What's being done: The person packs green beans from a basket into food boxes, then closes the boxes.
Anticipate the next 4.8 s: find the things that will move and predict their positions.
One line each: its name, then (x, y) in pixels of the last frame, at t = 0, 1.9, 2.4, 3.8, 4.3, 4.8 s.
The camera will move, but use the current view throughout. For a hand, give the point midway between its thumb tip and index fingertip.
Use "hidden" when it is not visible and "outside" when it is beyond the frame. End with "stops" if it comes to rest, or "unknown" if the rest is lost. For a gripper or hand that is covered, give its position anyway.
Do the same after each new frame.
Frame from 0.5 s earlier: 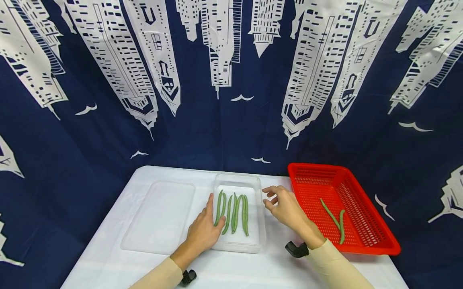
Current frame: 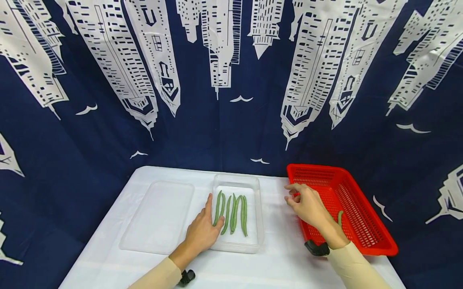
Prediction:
green bean: (340, 222) (336, 221) (335, 215) (304, 196) (291, 194) (280, 198)
right hand: (290, 194) (337, 218) (332, 204) (304, 192) (292, 192) (282, 195)

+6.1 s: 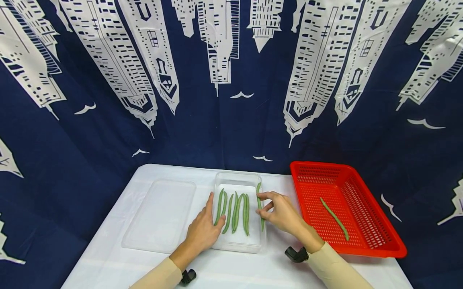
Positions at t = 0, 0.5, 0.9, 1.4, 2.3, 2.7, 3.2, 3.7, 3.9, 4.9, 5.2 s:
green bean: (260, 207) (255, 220) stops
green bean: (336, 218) (336, 218) (336, 218) (336, 218) (336, 218) (336, 218) (335, 218) (334, 218) (333, 218) (310, 200) (309, 197)
right hand: (262, 204) (262, 204) (262, 204) (268, 198) (316, 195) (331, 205) unknown

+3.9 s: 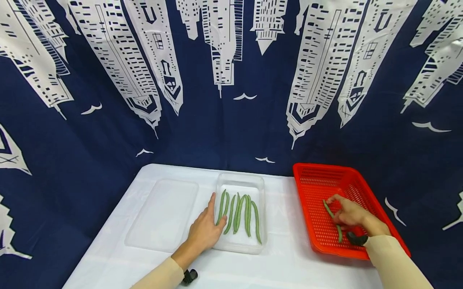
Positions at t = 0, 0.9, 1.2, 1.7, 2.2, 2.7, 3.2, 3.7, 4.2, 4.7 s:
green bean: (335, 221) (312, 203) (310, 199) (297, 197) (273, 203) (259, 209) (259, 213) (252, 221) stops
right hand: (336, 213) (314, 194) (312, 191) (300, 187) (277, 194) (264, 202) (266, 203) stops

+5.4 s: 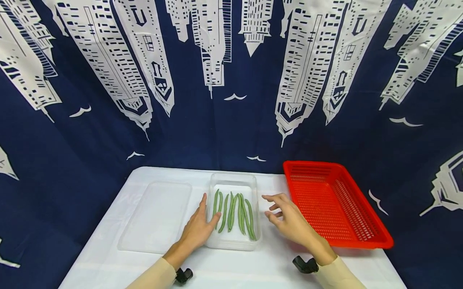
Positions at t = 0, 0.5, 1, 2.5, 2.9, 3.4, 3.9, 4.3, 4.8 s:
clear plastic lid: (156, 217) (156, 217) (156, 217) (157, 217) (158, 211) (158, 201) (162, 192) (168, 183) (176, 172)
left hand: (217, 202) (205, 200) (176, 196) (136, 210) (136, 206) (133, 202) (136, 194) (141, 187) (153, 178)
right hand: (269, 205) (281, 203) (278, 204) (234, 207) (219, 207) (202, 205) (195, 200) (199, 193) (211, 183)

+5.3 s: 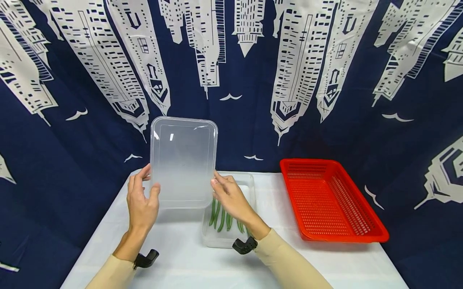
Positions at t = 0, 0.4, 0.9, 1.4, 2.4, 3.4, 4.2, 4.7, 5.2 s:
clear plastic lid: (183, 164) (190, 160) (201, 159) (213, 161) (227, 180) (231, 202) stops
left hand: (159, 176) (165, 174) (176, 172) (185, 171) (199, 176) (211, 203) stops
right hand: (218, 176) (226, 173) (239, 169) (250, 168) (259, 177) (261, 194) (261, 196) stops

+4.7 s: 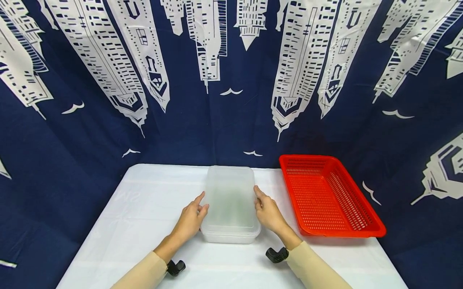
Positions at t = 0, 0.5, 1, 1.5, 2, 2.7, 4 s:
left hand: (212, 198) (211, 199) (212, 200) (213, 197) (223, 177) (223, 178) unknown
right hand: (261, 193) (261, 195) (261, 197) (260, 195) (251, 177) (253, 178) unknown

